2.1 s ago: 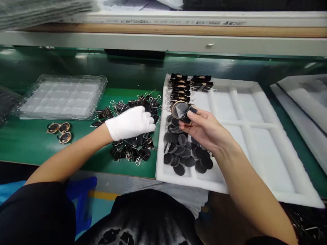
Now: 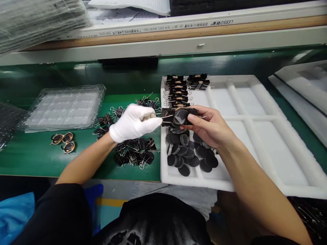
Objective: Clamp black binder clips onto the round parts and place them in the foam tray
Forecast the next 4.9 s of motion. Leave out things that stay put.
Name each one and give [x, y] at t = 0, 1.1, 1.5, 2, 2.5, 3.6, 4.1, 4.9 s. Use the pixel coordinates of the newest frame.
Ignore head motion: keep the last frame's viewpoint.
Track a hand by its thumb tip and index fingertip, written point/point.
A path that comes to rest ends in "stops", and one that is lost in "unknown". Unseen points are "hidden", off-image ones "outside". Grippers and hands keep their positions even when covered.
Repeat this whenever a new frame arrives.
gold watch case with black pad: [180, 116] [181, 117] [175, 118] [205, 84] [196, 88] [197, 88] stops
black binder clip: [168, 117] [169, 117] [166, 118] [197, 84] [190, 88] [191, 88] [193, 90] [193, 90]
gold watch case: [69, 147] [69, 147] [69, 147] [69, 147] [69, 147] [69, 147] [64, 142] [86, 138]
round black pad: hidden hidden hidden hidden hidden hidden [211, 135] [214, 128]
left hand: [161, 121]/[146, 128] [163, 124]/[161, 119] [166, 114]/[167, 116] [127, 114]/[130, 104] [126, 120]/[130, 112] [124, 121]/[128, 113] [71, 145]/[59, 136] [99, 137]/[74, 122]
right hand: [185, 116]/[182, 112] [184, 120]/[183, 112] [177, 134]/[178, 99] [212, 88]/[213, 83] [203, 88]/[202, 85] [198, 92]/[202, 83] unknown

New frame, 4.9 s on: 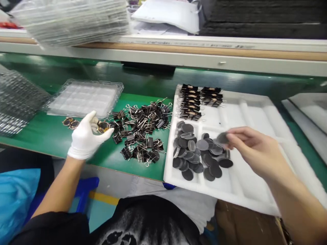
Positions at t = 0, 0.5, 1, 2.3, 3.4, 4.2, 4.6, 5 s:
gold watch case: [103, 127] [184, 132] [188, 130] [183, 139] [184, 149] [199, 129] [216, 124] [198, 135]
round black pad: [223, 138] [189, 132] [187, 132] [184, 141] [186, 152] [199, 129] [217, 125] [199, 137]
black binder clip: hidden hidden hidden [182, 121] [185, 133] [190, 126] [211, 133] [197, 145]
left hand: [112, 128]/[95, 111] [191, 137]/[200, 114] [184, 133]/[174, 132] [182, 115]/[179, 118] [182, 136]/[162, 132] [184, 126]/[164, 132] [168, 132]/[153, 131] [175, 117]/[158, 122]
right hand: [222, 135]/[223, 135] [194, 132]/[197, 131] [189, 133]/[191, 128] [184, 140]/[186, 134] [186, 152]/[186, 147] [198, 128]/[198, 126] [215, 119]/[211, 123] [197, 135]/[193, 134]

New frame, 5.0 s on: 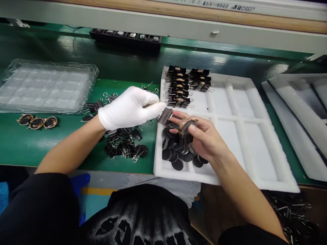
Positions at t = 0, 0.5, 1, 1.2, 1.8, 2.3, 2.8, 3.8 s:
gold watch case: [188, 126] [188, 129] [187, 127] [186, 137] [197, 140] [195, 125] [221, 96] [207, 85]
round black pad: [189, 127] [187, 129] [185, 127] [183, 138] [189, 141] hidden hidden hidden
black binder clip: [187, 137] [184, 139] [194, 133] [196, 132] [202, 129] [207, 126] [232, 97] [215, 86]
black binder clip: [165, 116] [175, 118] [174, 124] [181, 133] [188, 137] [185, 123] [212, 96] [199, 86]
left hand: [161, 106]/[141, 113] [175, 124]/[151, 125] [167, 116]/[145, 119] [168, 127]/[148, 128] [173, 132]/[151, 134] [179, 121]/[163, 131] [137, 103]/[137, 97] [113, 102]/[120, 99]
right hand: [187, 126]/[182, 125] [181, 130]/[176, 127] [173, 133]/[179, 132] [172, 145]/[178, 143] [174, 148]/[178, 148] [178, 139]/[182, 108] [202, 103]/[210, 96] [204, 88]/[205, 85]

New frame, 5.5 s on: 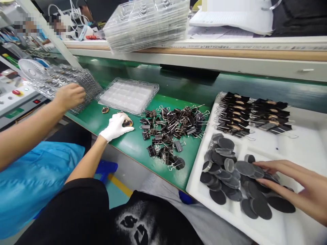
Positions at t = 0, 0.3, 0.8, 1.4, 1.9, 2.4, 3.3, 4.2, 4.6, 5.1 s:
gold watch case: [127, 123] [134, 119] [224, 142] [239, 149] [242, 147] [251, 148] [243, 162] [261, 152] [290, 152] [285, 152]
round black pad: hidden [263, 169] [238, 144] [236, 154] [239, 148] [251, 149] [243, 164] [260, 153] [290, 154] [287, 155]
black binder clip: hidden hidden hidden hidden hidden hidden [236, 148] [246, 150] [264, 151] [270, 162]
left hand: [133, 127]/[129, 121] [143, 126]/[135, 114] [234, 153]/[224, 129] [231, 168]/[262, 142] [241, 145]/[245, 143] [187, 143]/[190, 140] [231, 153]/[200, 142] [230, 149]/[201, 143] [208, 158]/[187, 148] [176, 154]/[171, 146]

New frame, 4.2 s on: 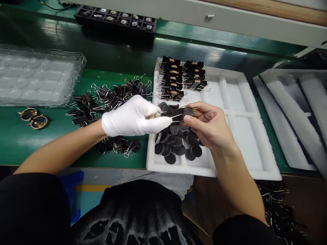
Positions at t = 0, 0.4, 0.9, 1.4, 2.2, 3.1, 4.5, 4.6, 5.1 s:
gold watch case: [187, 114] [203, 106] [201, 107] [177, 129] [182, 120] [183, 134] [178, 114] [179, 117] [178, 120]
round black pad: [188, 114] [204, 107] [202, 109] [179, 129] [183, 121] [183, 136] hidden hidden hidden
black binder clip: [177, 115] [189, 112] [194, 119] [175, 140] [178, 135] [193, 135] [191, 115] [191, 118] [189, 121]
black binder clip: hidden hidden hidden [159, 111] [169, 108] [168, 129] [168, 111] [168, 113] [169, 116]
left hand: [166, 120]/[140, 122] [152, 134]/[132, 133] [127, 142]/[118, 136] [147, 116]/[136, 118] [166, 112]/[141, 114] [165, 135]/[141, 133] [168, 111]/[170, 105] [169, 115]/[171, 108] [170, 119]/[172, 110]
right hand: [182, 118]/[185, 110] [198, 106]/[198, 105] [201, 104]/[197, 107] [176, 128]/[172, 125] [178, 120]/[175, 118] [177, 142]/[184, 142] [181, 126]/[180, 117] [179, 129]/[181, 124] [180, 127]/[178, 115]

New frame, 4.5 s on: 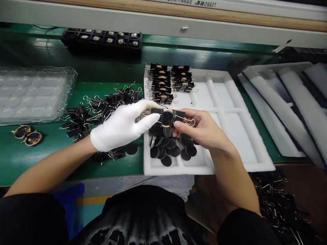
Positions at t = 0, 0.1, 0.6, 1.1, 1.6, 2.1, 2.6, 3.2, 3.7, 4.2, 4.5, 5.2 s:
gold watch case: [167, 118] [168, 121] [167, 124] [187, 90] [185, 91] stops
black binder clip: [179, 118] [179, 121] [178, 124] [197, 88] [192, 91] [191, 93] stops
black binder clip: [157, 116] [157, 118] [158, 121] [180, 90] [178, 92] [178, 94] stops
gold watch case: [33, 139] [33, 139] [33, 139] [33, 139] [33, 139] [33, 139] [30, 142] [40, 137] [109, 157] [99, 135] [144, 111] [153, 116]
round black pad: hidden hidden hidden hidden hidden hidden hidden [173, 129] [156, 125] [135, 121] [148, 114] [154, 118]
left hand: [157, 116]/[160, 110] [158, 120]/[161, 113] [160, 124]/[162, 114] [155, 126]/[159, 110] [155, 124]/[156, 112] outside [46, 145]/[39, 132] [52, 134]/[48, 130] [114, 153]/[113, 149] [100, 130]/[106, 117] [142, 114]/[153, 102] [154, 122]/[157, 103]
right hand: [170, 129]/[170, 120] [169, 132]/[172, 128] [170, 130]/[168, 119] [193, 90]/[193, 85] [186, 94]/[188, 89] unknown

